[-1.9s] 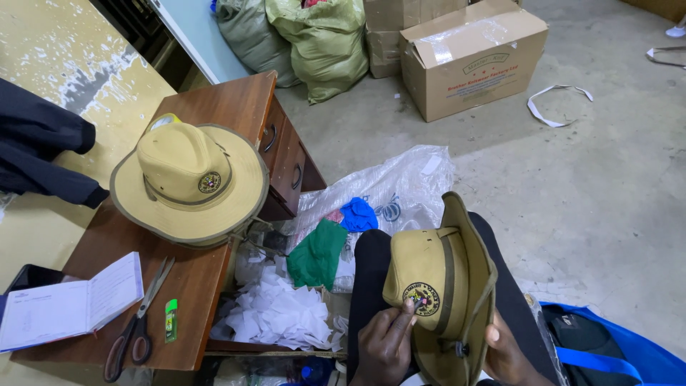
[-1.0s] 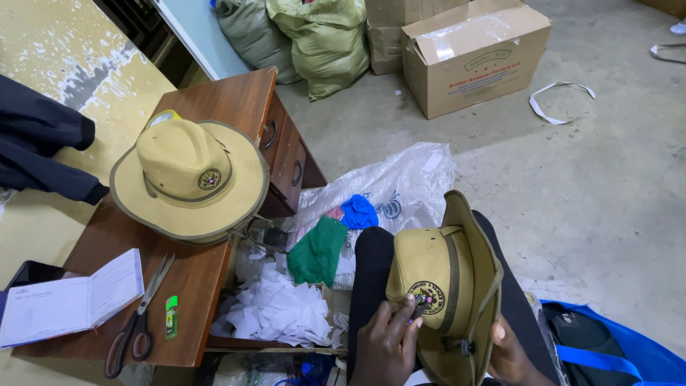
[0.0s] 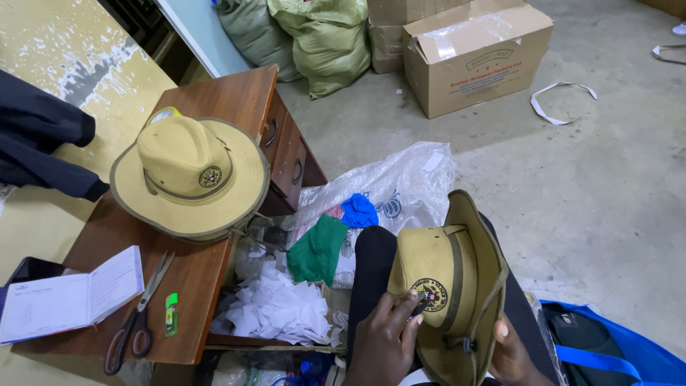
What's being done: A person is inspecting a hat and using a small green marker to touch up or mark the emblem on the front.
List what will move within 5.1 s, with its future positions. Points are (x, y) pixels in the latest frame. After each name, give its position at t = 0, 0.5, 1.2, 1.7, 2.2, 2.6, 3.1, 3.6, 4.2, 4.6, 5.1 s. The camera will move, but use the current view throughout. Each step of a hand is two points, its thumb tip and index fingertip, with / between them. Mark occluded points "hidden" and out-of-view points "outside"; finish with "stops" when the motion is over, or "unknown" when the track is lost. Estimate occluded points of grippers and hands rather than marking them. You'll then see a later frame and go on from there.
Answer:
small purple-handled thread snips: (417, 310) (421, 295) (415, 312) (417, 309) (418, 305) (413, 311) (417, 306) (413, 307) (399, 316) (406, 307) (408, 309)
left hand: (418, 319)/(417, 295) (425, 308)/(414, 284) (422, 313)/(413, 290) (419, 308)/(415, 292) (422, 313)/(413, 291) (423, 316)/(418, 296) (418, 313)/(411, 296) (416, 310)/(409, 293) (406, 318)/(401, 294) (411, 311)/(402, 290) (419, 308)/(403, 288)
right hand: (497, 321)/(466, 286) (484, 341)/(464, 286) (494, 330)/(467, 283) (487, 334)/(462, 283) (479, 338)/(463, 287) (481, 336)/(464, 283) (479, 340)/(461, 290) (470, 346)/(456, 296) (485, 330)/(457, 282) (478, 332)/(459, 285) (483, 326)/(460, 283)

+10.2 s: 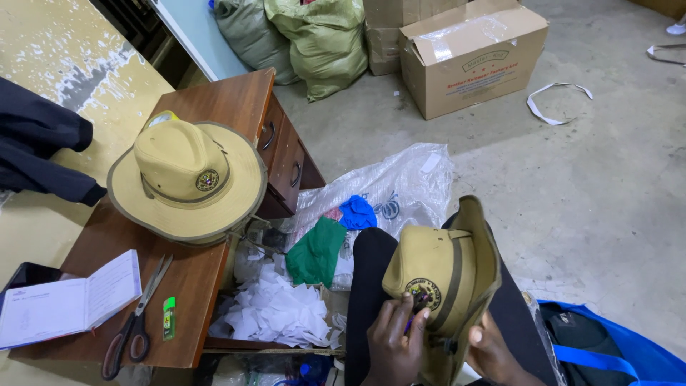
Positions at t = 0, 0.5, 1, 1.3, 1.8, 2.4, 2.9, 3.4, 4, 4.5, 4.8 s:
right hand: (473, 329)/(452, 281) (485, 318)/(455, 278) (485, 317)/(459, 273) stops

